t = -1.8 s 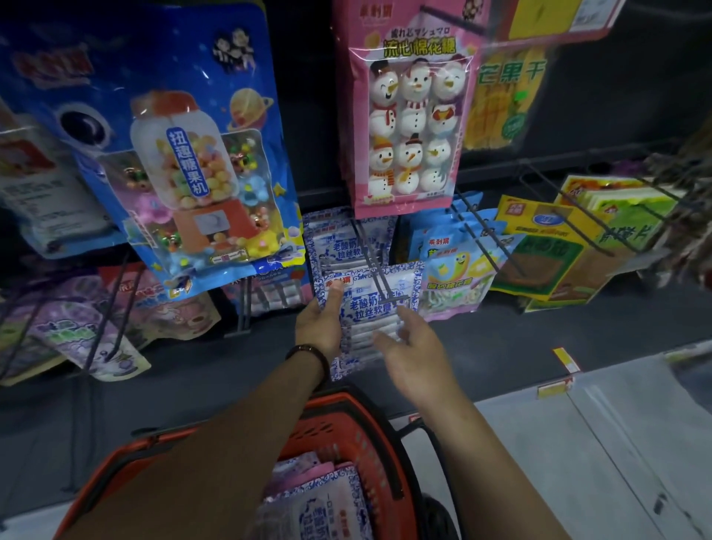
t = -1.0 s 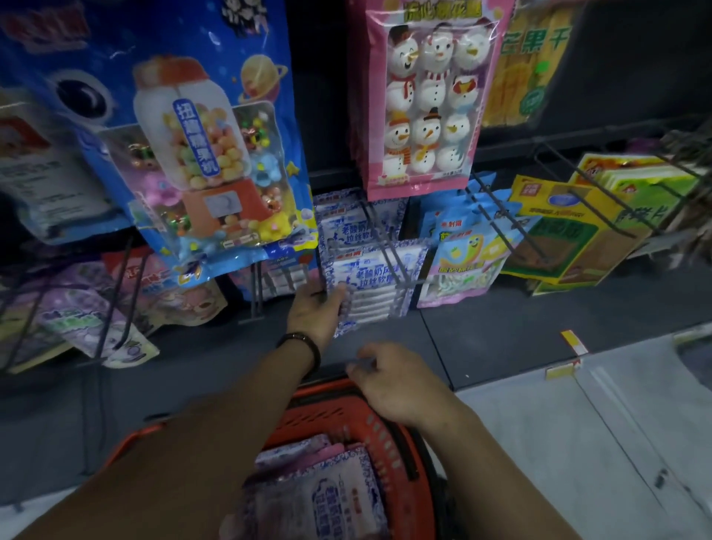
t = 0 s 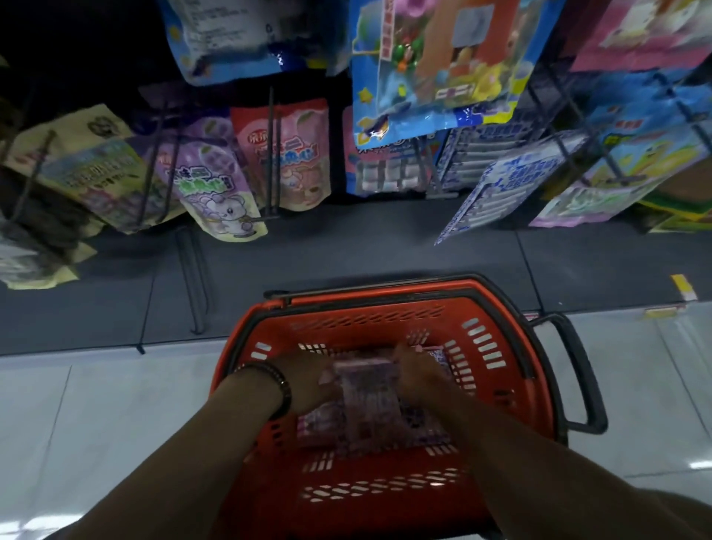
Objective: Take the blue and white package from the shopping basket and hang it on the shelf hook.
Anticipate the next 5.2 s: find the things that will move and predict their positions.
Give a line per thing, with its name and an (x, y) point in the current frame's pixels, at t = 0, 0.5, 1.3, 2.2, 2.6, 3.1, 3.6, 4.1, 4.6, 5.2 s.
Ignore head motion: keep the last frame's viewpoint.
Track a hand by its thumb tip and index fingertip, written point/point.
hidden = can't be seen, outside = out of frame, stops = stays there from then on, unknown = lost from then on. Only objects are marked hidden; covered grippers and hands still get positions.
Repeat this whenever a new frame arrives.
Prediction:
blue and white candy package: (369, 401) (382, 369) (384, 362) (432, 283) (425, 353) (489, 272) (556, 221) (536, 224) (538, 232) (512, 197)
left hand: (342, 383)/(332, 379) (343, 387)/(328, 391) (353, 367)/(367, 347) (525, 322)/(493, 299) (436, 375)/(431, 362) (537, 275)/(538, 273) (572, 231)/(587, 219) (539, 215)/(543, 240) (544, 188)/(530, 239) (523, 148)/(473, 185)
right hand: (392, 377)/(396, 359) (416, 370)/(421, 366) (492, 314)/(521, 313) (541, 316)/(509, 322) (539, 290)/(526, 251) (640, 252)/(657, 236) (708, 201)/(710, 206) (599, 225)/(627, 186) (576, 227)/(594, 195) (549, 242)/(553, 215)

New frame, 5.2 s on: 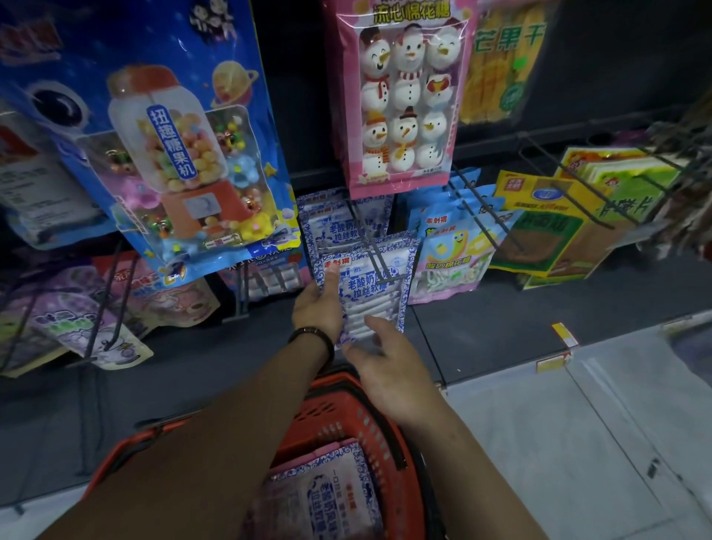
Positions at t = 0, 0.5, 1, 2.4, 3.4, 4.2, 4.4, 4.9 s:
blue and white candy package: (319, 497) (319, 497) (290, 520) (259, 508) (334, 359) (374, 317) (382, 321) (384, 310)
left hand: (330, 258)/(323, 285) (312, 396)/(308, 390) (227, 529)/(233, 519) (193, 478)/(207, 462) (325, 394)/(327, 375) (346, 326)/(346, 325) (357, 327)/(358, 325) (361, 295)/(361, 319)
right hand: (348, 337)/(366, 308) (320, 425)/(330, 444) (325, 510)/(343, 498) (293, 436)/(300, 410) (326, 383)/(320, 401) (405, 326)/(430, 291) (391, 328)/(420, 291) (377, 330)/(404, 284)

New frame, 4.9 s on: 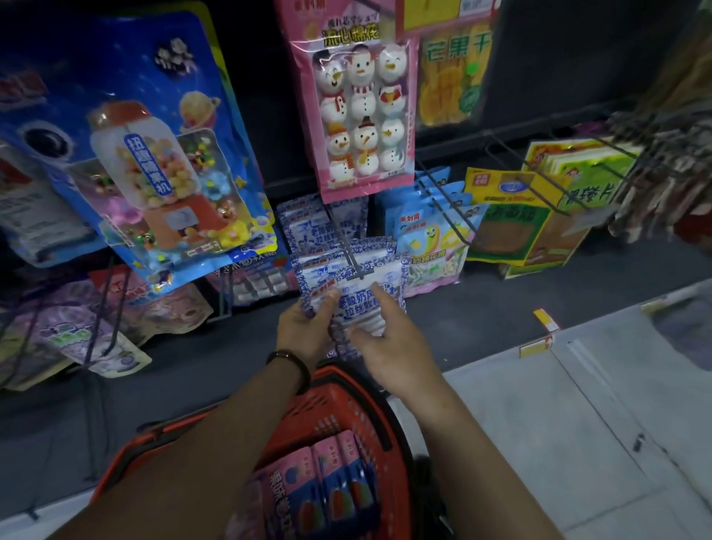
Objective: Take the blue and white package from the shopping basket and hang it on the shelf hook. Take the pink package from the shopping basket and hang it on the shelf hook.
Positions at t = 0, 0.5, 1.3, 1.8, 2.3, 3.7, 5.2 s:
blue and white candy package: (362, 304) (353, 296) (346, 295) stops
pink and blue candy package: (280, 499) (280, 499) (280, 499) (257, 520) (256, 515) (213, 458) (236, 370)
left hand: (336, 291)/(338, 313) (336, 284)/(332, 300) (299, 327)/(287, 323) (191, 521)/(195, 523) (199, 493)/(204, 489) (152, 442)/(149, 430) (198, 364)/(208, 350)
right hand: (349, 321)/(374, 278) (338, 325)/(363, 284) (299, 380)/(314, 397) (285, 509)/(304, 513) (294, 511)/(310, 523) (231, 406)/(230, 406) (247, 363)/(266, 318)

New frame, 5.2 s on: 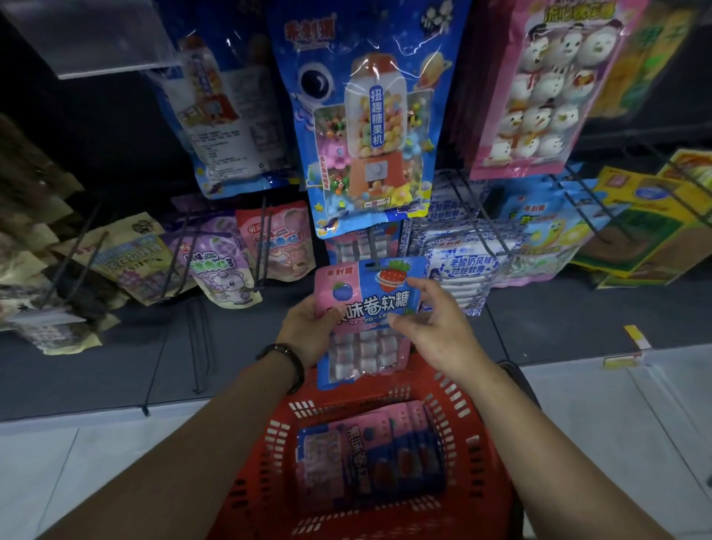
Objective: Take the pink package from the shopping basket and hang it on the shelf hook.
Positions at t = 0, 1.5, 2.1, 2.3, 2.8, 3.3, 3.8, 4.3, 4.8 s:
pink and blue candy package: (365, 321) (375, 281) (359, 267) (365, 260) (365, 247) stops
pink and blue candy package: (350, 460) (350, 460) (350, 460) (350, 460) (350, 460) (344, 450) (336, 443) (329, 423) (350, 417)
left hand: (339, 308)/(345, 298) (346, 262)/(347, 262) (349, 283)/(338, 272) (355, 278)/(348, 274) (340, 332)/(338, 334) (340, 441)/(330, 434) (341, 414)/(335, 408) (323, 422)/(318, 383) (319, 394)/(330, 380)
right hand: (390, 314)/(405, 279) (379, 308)/(395, 277) (381, 313)/(388, 292) (371, 318)/(383, 296) (375, 368)/(371, 372) (387, 456)/(397, 452) (375, 474)/(393, 466) (344, 435)/(339, 435) (393, 388)/(394, 385)

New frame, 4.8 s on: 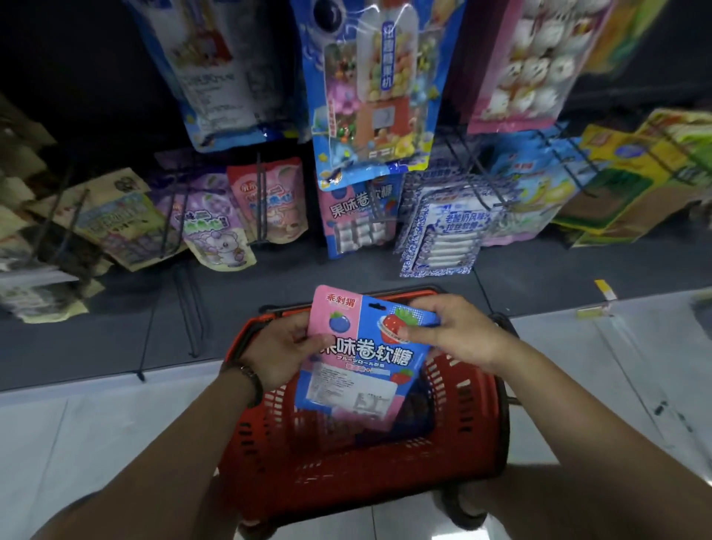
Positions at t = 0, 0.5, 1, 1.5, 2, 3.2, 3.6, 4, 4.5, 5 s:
pink and blue candy package: (362, 356) (377, 314) (384, 320) (381, 284) (369, 255) (363, 215) (361, 206) stops
pink and blue candy package: (403, 414) (403, 414) (403, 414) (403, 414) (403, 414) (403, 414) (403, 414) (403, 414) (358, 405) (383, 464)
red shopping basket: (365, 406) (365, 406) (365, 406) (365, 406) (365, 406) (365, 406) (365, 406) (365, 406) (359, 415) (359, 437)
left hand: (327, 341)/(337, 328) (417, 396)/(380, 331) (348, 321)/(361, 314) (348, 279)/(357, 274) (340, 249)/(347, 249) (333, 226)/(338, 233) (355, 339)/(353, 346) (347, 392)/(344, 380) outside/(387, 467) outside/(385, 526)
right hand: (398, 332)/(399, 329) (390, 311)/(387, 312) (413, 282)/(415, 265) (399, 275)/(411, 233) (379, 253)/(397, 222) (364, 282)/(373, 264) (387, 341)/(389, 345) (394, 401)/(404, 409) (390, 423)/(393, 422) (397, 457)/(397, 435)

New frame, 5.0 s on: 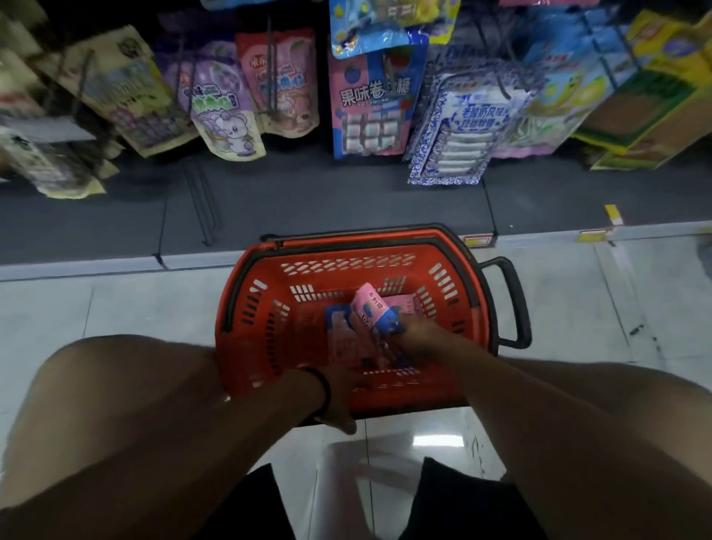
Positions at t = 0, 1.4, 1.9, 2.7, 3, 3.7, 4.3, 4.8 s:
pink and blue candy package: (375, 323) (384, 290) (382, 182) (389, 140) (388, 132) (379, 118) stops
pink and blue candy package: (345, 334) (345, 334) (345, 334) (345, 334) (345, 334) (345, 334) (369, 324) (373, 340)
left hand: (355, 429)/(373, 379) (354, 285)/(356, 266) (359, 150)/(354, 156) (357, 106)/(357, 112) (353, 104)/(352, 108) (346, 126)/(332, 145) (347, 303)/(342, 302) (353, 298)/(347, 295)
right hand: (388, 334)/(390, 320) (436, 252)/(447, 235) (429, 139)/(429, 164) (432, 105)/(428, 104) (423, 105)/(433, 97) (382, 200)/(383, 209) (367, 311)/(370, 314) (387, 333)/(388, 329)

